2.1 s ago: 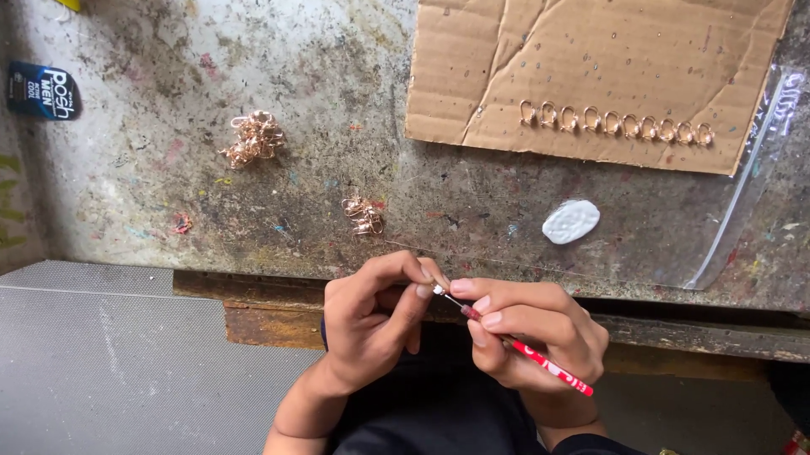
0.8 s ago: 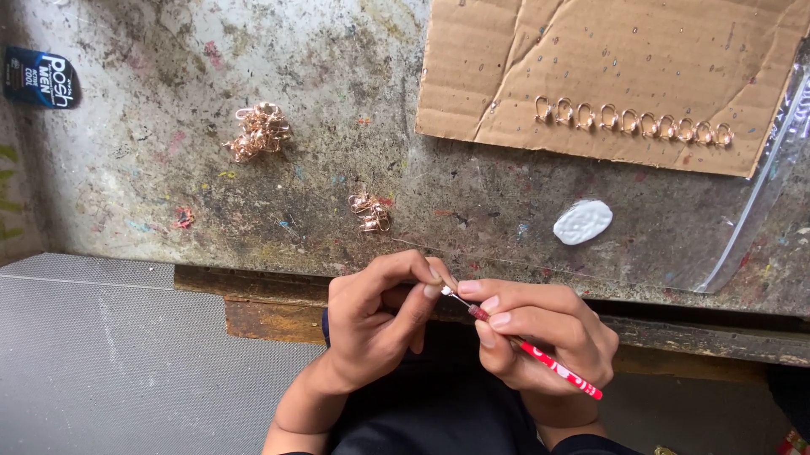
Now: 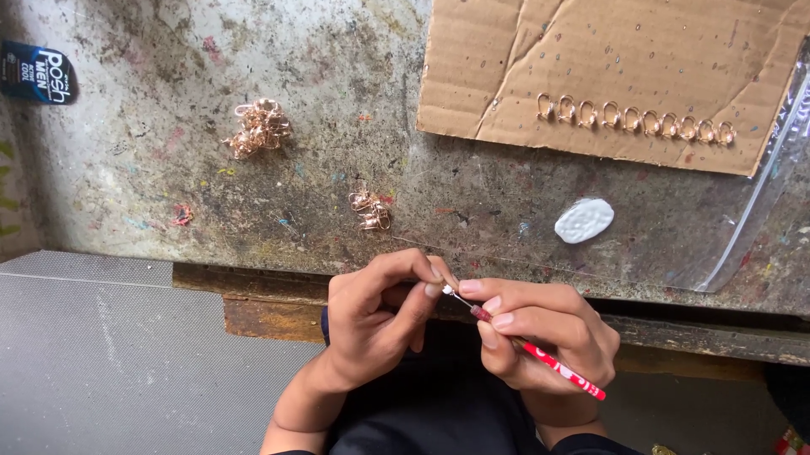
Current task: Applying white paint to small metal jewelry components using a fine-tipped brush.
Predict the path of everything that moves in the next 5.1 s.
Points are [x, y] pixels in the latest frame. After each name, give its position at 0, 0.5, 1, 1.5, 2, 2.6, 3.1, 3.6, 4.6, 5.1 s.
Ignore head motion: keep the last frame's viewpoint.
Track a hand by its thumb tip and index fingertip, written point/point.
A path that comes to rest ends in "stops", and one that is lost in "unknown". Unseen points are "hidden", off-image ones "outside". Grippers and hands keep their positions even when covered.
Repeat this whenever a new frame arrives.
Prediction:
red fine-tipped brush: [532, 350] [528, 350] [530, 351] [551, 382] [571, 375] [580, 370] [583, 366] [587, 365] [591, 367] [594, 363]
small rose-gold earring: [447, 288] [446, 288] [447, 290] [454, 303] [457, 310] [493, 200] [527, 96] [528, 100] stops
left hand: [433, 282]/[431, 278] [433, 282]/[430, 277] [431, 283]/[432, 279] [442, 296]/[444, 298] [448, 301]/[452, 304] [526, 146]/[513, 144] [527, 73]/[518, 81] [523, 80]/[515, 94] [510, 75]/[512, 97] [472, 142]/[485, 85]
right hand: [480, 318]/[501, 325] [478, 319]/[496, 324] [478, 320]/[499, 325] [505, 353]/[528, 352] [531, 349]/[546, 346] [536, 341]/[549, 338] [541, 339]/[550, 334] [544, 340]/[553, 333] [549, 341]/[556, 337] [556, 339]/[561, 334]

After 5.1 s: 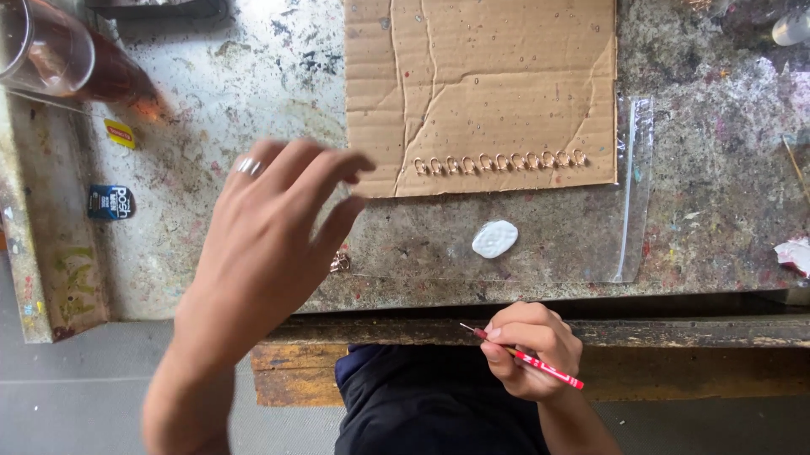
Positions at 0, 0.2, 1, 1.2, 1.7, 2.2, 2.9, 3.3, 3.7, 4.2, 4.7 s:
red fine-tipped brush: [524, 358] [521, 356] [520, 356] [519, 356] [521, 356] [519, 355] [525, 350] [526, 347] [564, 301] [553, 283] [552, 285]
small rose-gold earring: hidden hidden [313, 247] [315, 251] [326, 258] [325, 255] [332, 256] [335, 258] [338, 262] [338, 265] [405, 316]
left hand: [364, 200]/[363, 165] [337, 248]/[323, 228] [308, 249]/[303, 242] [307, 253]/[310, 247] [320, 260]/[321, 261] [312, 266]/[312, 263] [331, 257]/[320, 262] [328, 261]/[329, 268] [332, 263]/[327, 270] [328, 261]/[324, 272] [393, 317]/[391, 318]
right hand: [489, 341]/[496, 337] [487, 339]/[494, 336] [486, 341]/[495, 335] [486, 341]/[494, 334] [487, 340]/[495, 334] [486, 340]/[495, 335] [492, 331]/[505, 335] [502, 330]/[501, 334] [535, 277]/[549, 287] [528, 260]/[539, 269] [526, 260]/[539, 272]

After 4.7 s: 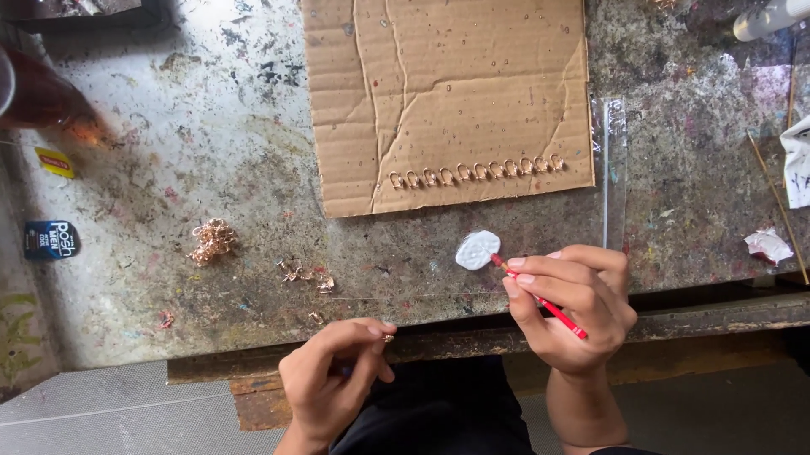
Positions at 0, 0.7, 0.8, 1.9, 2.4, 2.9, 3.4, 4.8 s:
red fine-tipped brush: [538, 296] [531, 294] [532, 296] [527, 294] [546, 311] [460, 356] [449, 357] [448, 353]
left hand: [376, 340]/[374, 341] [381, 326]/[381, 323] [381, 325]/[379, 323] [380, 323]/[376, 322] stops
right hand: [510, 270]/[523, 283] [505, 272]/[518, 282] [507, 273]/[519, 283] [503, 274]/[514, 283] [524, 298]/[548, 304] [420, 337]/[434, 342] [410, 337]/[423, 342] [409, 335]/[424, 337]

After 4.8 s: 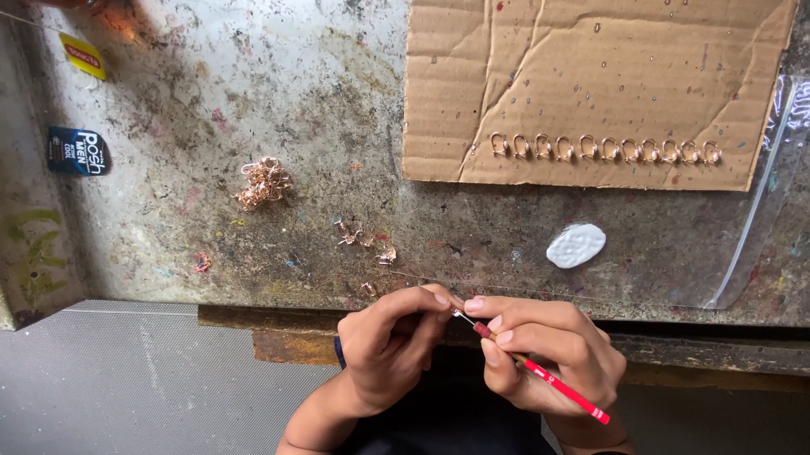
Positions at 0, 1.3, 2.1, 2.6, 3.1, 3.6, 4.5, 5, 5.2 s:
red fine-tipped brush: [534, 368] [534, 369] [528, 370] [569, 391] [677, 354] [646, 327] [625, 327] [656, 367] [555, 375]
right hand: [487, 335]/[504, 341] [487, 334]/[505, 342] [482, 336]/[497, 342] [523, 368]/[551, 371] [648, 323]/[673, 335] [616, 290]/[630, 304] [595, 297]/[606, 307] [622, 339]/[653, 351] [520, 367]/[521, 372]

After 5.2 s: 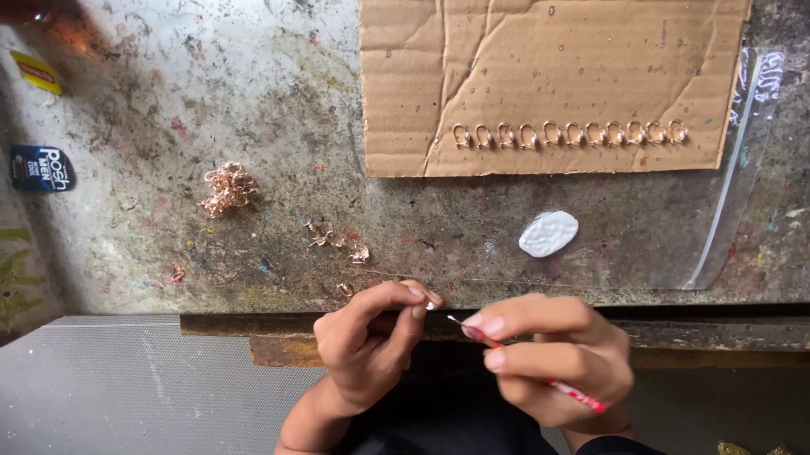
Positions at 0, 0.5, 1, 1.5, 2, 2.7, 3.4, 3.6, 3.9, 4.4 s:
red fine-tipped brush: [529, 364] [506, 360] stops
right hand: [495, 357]/[495, 362] [452, 327]/[468, 332] stops

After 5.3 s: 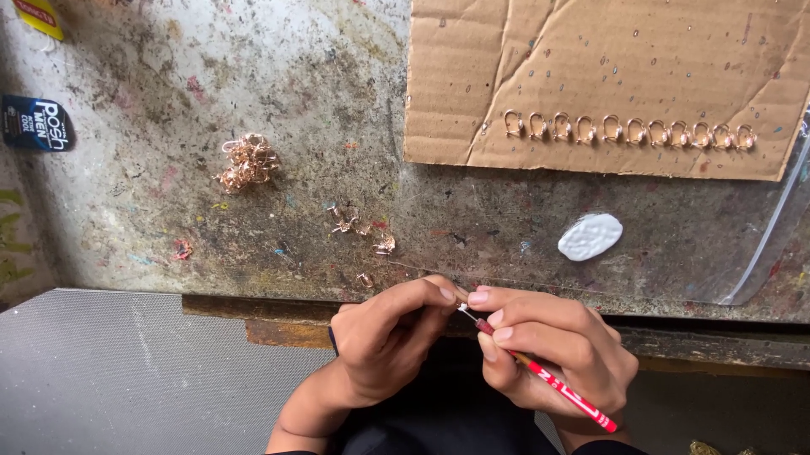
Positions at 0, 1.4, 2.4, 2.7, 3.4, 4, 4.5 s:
red fine-tipped brush: [538, 370] [538, 372] [542, 369] [540, 368] [599, 386] [679, 327] [674, 325]
right hand: [487, 333]/[503, 335] [487, 336]/[504, 337] [490, 334]/[510, 335] [488, 333]/[508, 335] [554, 351]/[569, 350] [632, 275]/[639, 287] [627, 278]/[639, 287]

